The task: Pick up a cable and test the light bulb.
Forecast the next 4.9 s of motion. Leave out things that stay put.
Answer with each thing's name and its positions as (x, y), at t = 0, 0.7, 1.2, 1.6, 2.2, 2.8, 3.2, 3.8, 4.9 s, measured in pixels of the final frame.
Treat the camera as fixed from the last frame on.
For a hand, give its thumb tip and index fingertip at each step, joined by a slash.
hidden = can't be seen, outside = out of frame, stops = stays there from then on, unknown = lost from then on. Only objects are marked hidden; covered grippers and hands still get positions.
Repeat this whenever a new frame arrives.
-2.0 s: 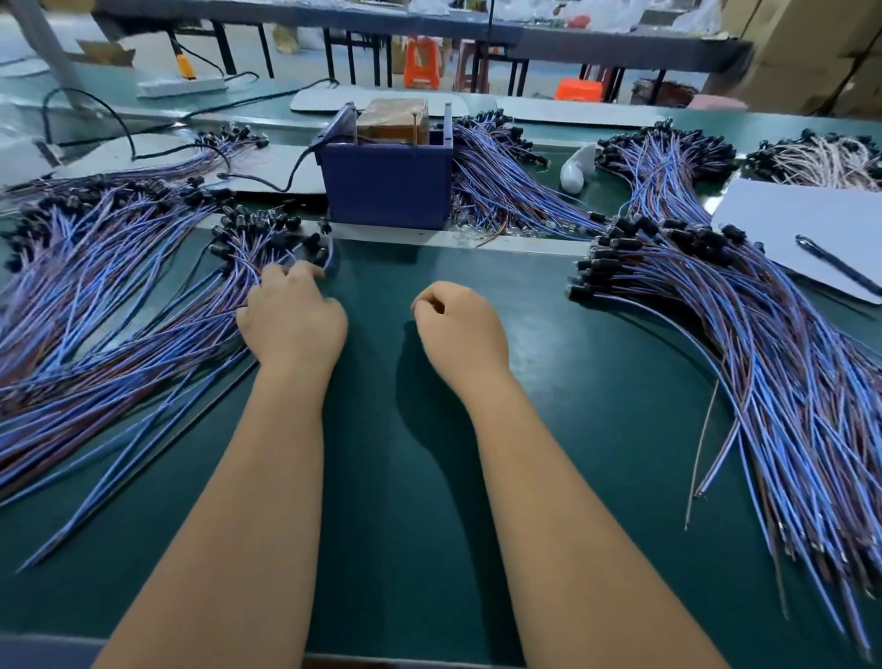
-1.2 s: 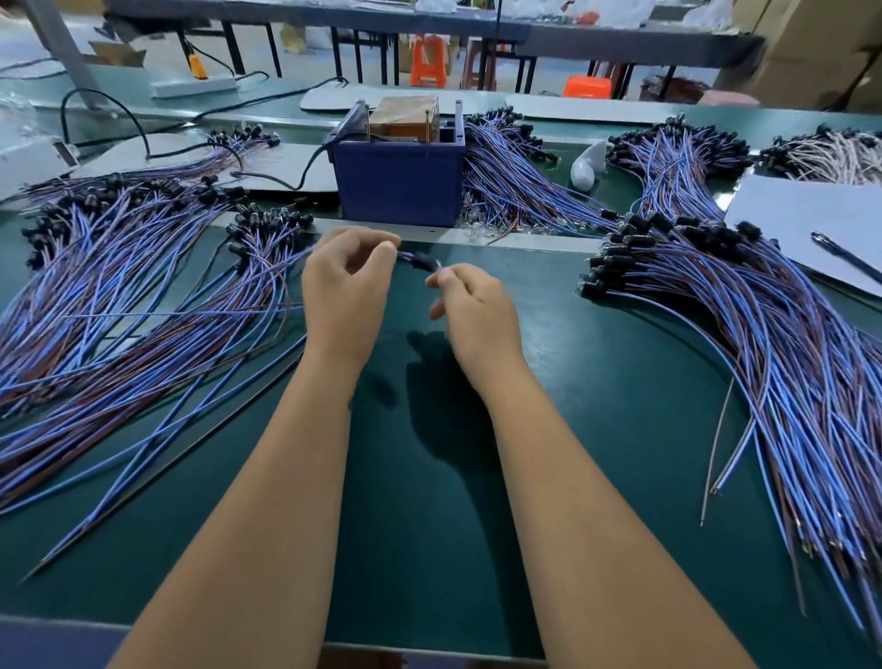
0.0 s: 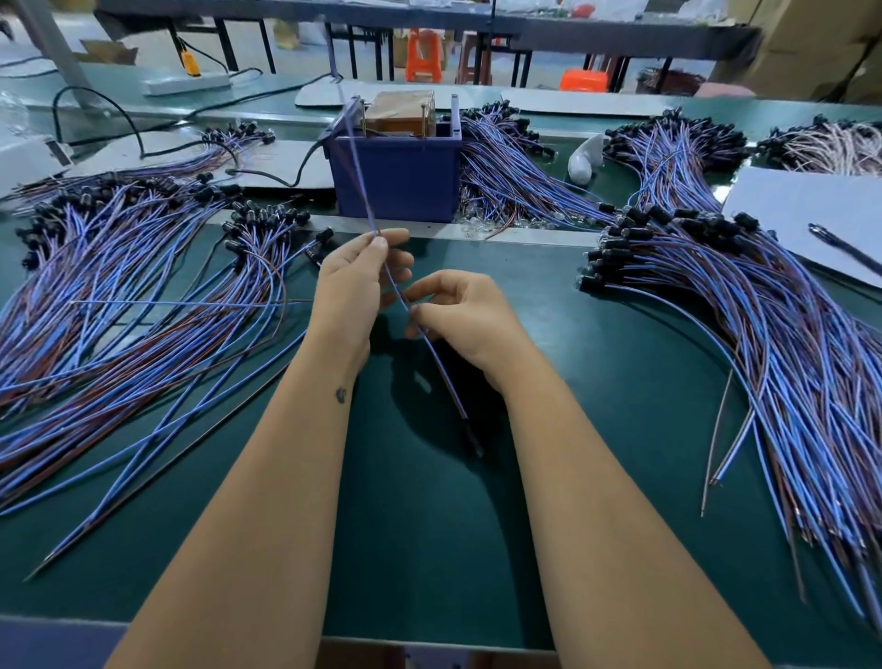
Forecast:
blue and brown cable with bulb: (390, 276) (402, 281) (368, 277) (364, 275) (363, 277) (365, 273) (365, 273) (371, 274) (371, 267)
left hand: (376, 245)/(408, 241) (395, 253)/(423, 256) (359, 249)/(383, 251) (358, 268)/(373, 281) (359, 264)/(372, 281) (357, 261)/(371, 275) (357, 265)/(367, 282) (362, 263)/(385, 249) (359, 258)/(368, 235)
right hand: (418, 315)/(405, 302) (436, 280)/(428, 290) (448, 270)/(443, 280) (459, 270)/(449, 280) (461, 269)/(447, 276) stops

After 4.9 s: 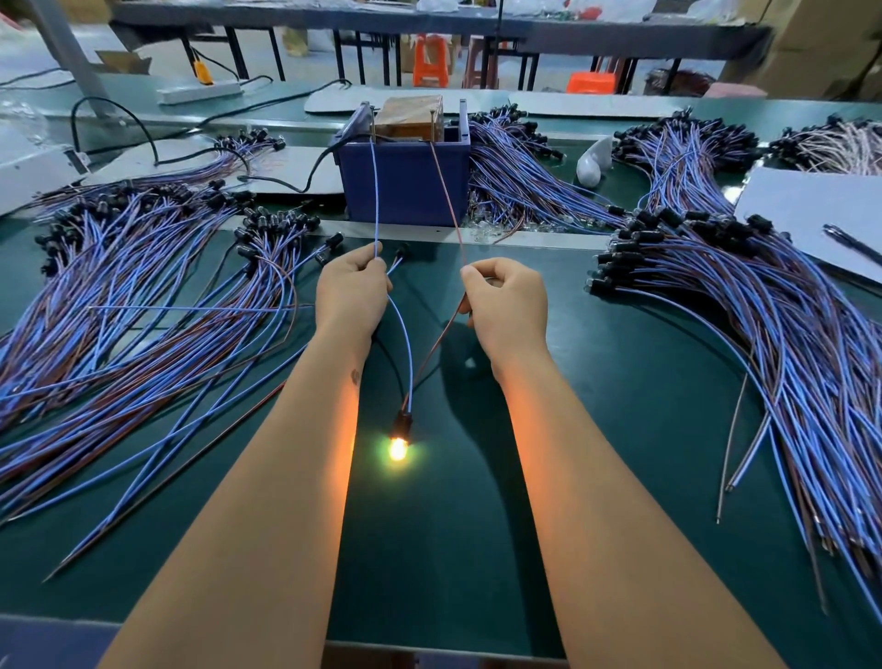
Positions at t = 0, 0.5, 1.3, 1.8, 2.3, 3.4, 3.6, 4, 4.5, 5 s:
blue and brown cable with bulb: (380, 272) (393, 282) (437, 250) (554, 308) (770, 296) hidden hidden hidden hidden hidden
blue and brown cable with bulb: (273, 309) (273, 309) (273, 309) (273, 309) (273, 309) (399, 262) (438, 258) (466, 258) (436, 271) (477, 264)
left hand: (369, 263)/(378, 240) (389, 264)/(409, 260) (386, 224)/(398, 256) (511, 356)/(549, 309) (463, 301)/(491, 279) (418, 274)/(446, 279) (466, 301)/(479, 323) (415, 259)/(433, 284) (432, 256)/(441, 255) (388, 258)/(410, 260)
right hand: (468, 272)/(457, 278) (450, 275)/(443, 283) (471, 273)/(460, 283) (585, 256)/(583, 237) (725, 290)/(703, 269) (470, 258)/(442, 274) (461, 265)/(446, 264) (459, 262)/(454, 255) (439, 286)/(433, 281) (475, 267)/(471, 262)

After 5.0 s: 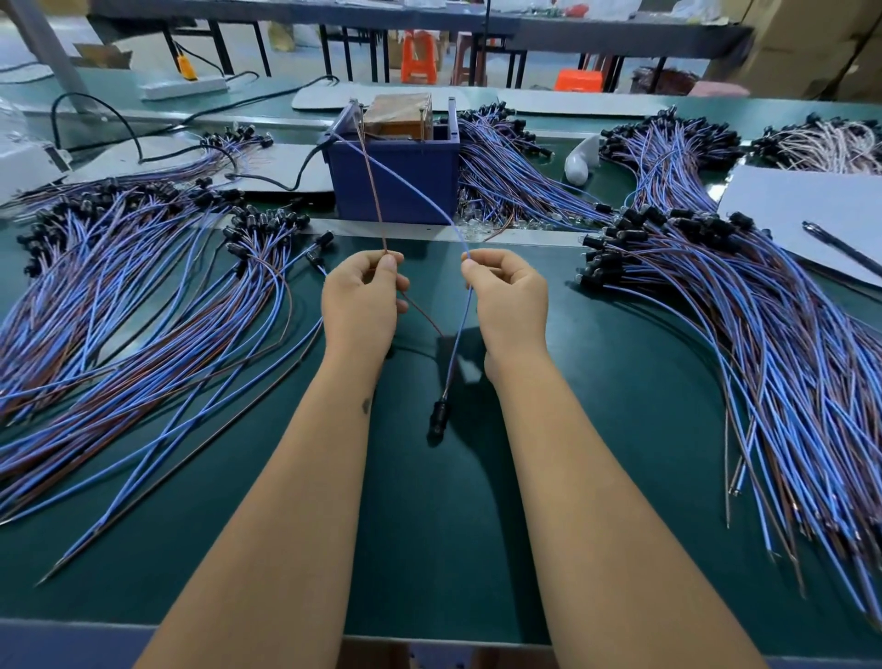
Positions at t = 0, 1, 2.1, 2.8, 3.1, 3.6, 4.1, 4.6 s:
blue and brown cable with bulb: (467, 262) (491, 264) (479, 264) (476, 265) (475, 265) (475, 264) (419, 278) (402, 245)
left hand: (379, 256)/(401, 258) (295, 261)/(317, 252) (341, 241)/(359, 235) (354, 245)/(375, 239) (346, 248)/(366, 240) (347, 249)/(365, 240) (410, 257)/(424, 258) (377, 235)/(374, 237)
right hand: (465, 264)/(462, 260) (490, 277)/(487, 272) (479, 271)/(471, 270) (477, 271)/(468, 270) (476, 272)/(467, 269) (476, 270)/(466, 265) (417, 280)/(413, 283) (422, 269)/(421, 284)

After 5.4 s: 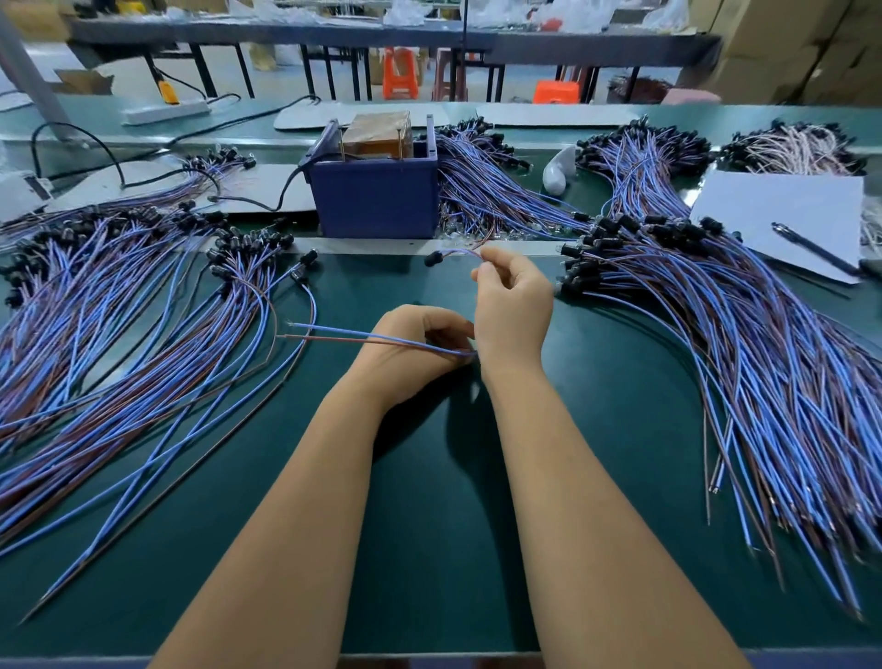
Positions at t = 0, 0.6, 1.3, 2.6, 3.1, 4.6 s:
blue and brown cable with bulb: (485, 324) (687, 325) (739, 355) stops
blue and brown cable with bulb: (244, 404) (244, 404) (244, 404) (345, 264) (392, 267) (365, 280)
left hand: (465, 357)/(480, 349) (456, 342)/(469, 334) (379, 324)/(365, 301) (348, 270)/(364, 250) (399, 278)/(428, 272) (363, 272)/(386, 277)
right hand: (486, 270)/(474, 251) (667, 247)/(640, 228) (417, 308)/(402, 296) (388, 304)/(385, 304) (405, 289)/(390, 298) (429, 287)/(421, 281)

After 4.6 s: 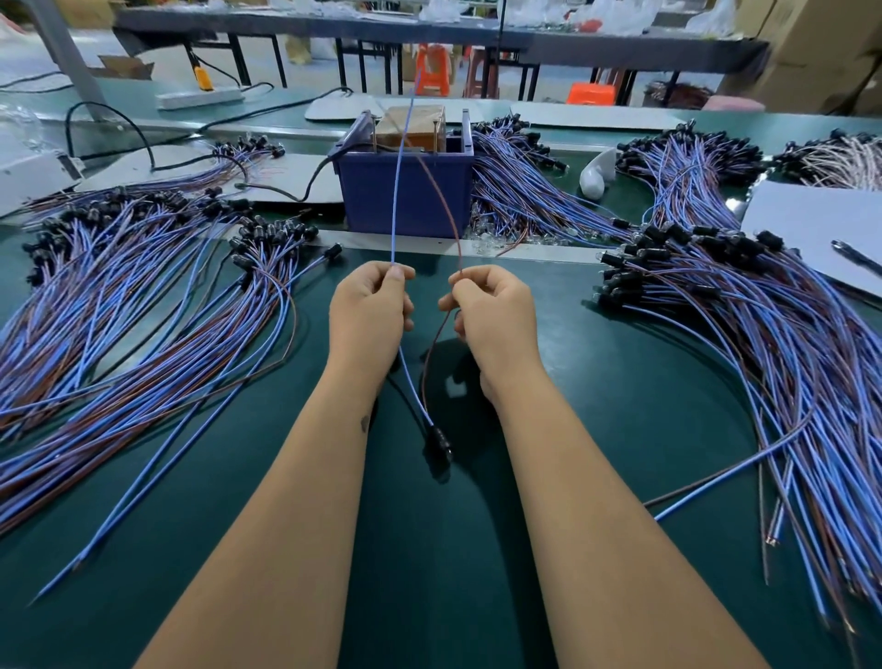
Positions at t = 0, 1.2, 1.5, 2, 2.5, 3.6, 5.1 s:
blue and brown cable with bulb: (393, 280) (351, 275) (359, 279) (344, 276) (350, 277) (414, 267) (858, 411)
left hand: (388, 270)/(413, 277) (351, 272)/(371, 265) (359, 278)/(379, 272) (346, 279)/(363, 265) (350, 284)/(367, 266) (356, 246)/(368, 260) (479, 343)/(507, 344)
right hand: (458, 291)/(450, 284) (487, 272)/(477, 266) (488, 271)/(476, 266) (490, 274)/(476, 268) (489, 274)/(474, 268) (440, 271)/(455, 312) (721, 358)/(723, 348)

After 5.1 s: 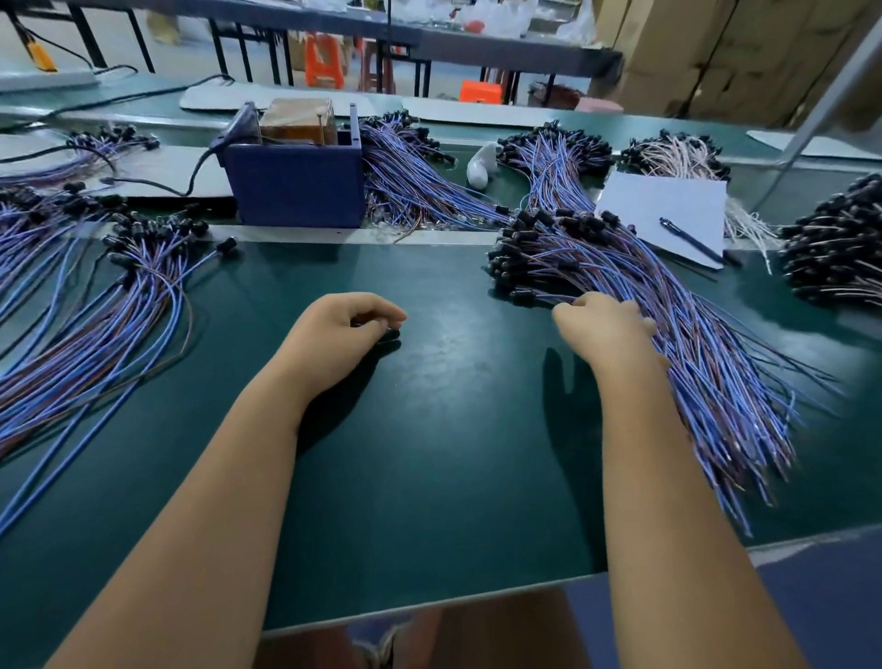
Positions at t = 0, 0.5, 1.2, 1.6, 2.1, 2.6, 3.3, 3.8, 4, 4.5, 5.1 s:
blue and brown cable with bulb: hidden hidden (170, 348) (199, 288) (327, 264) (373, 271) (299, 276) (268, 274) (255, 269) (249, 266) (244, 265)
left hand: (379, 321)/(404, 319) (367, 304)/(395, 297) (216, 300)/(187, 288) (264, 263)/(276, 248) (308, 247)/(335, 263) (334, 263)/(358, 276) (292, 263)/(310, 268) (268, 268)/(291, 259) (252, 261)/(273, 252) (251, 253)/(272, 253) (246, 248)/(267, 258)
right hand: (575, 314)/(579, 307) (437, 274)/(441, 267) (356, 297)/(349, 299) (343, 273)/(326, 278) (366, 240)/(326, 259) (368, 261)/(365, 246) (361, 271)/(352, 274) (397, 256)/(384, 250) (397, 255)/(386, 249) (387, 254)/(376, 248) (384, 254)/(375, 250)

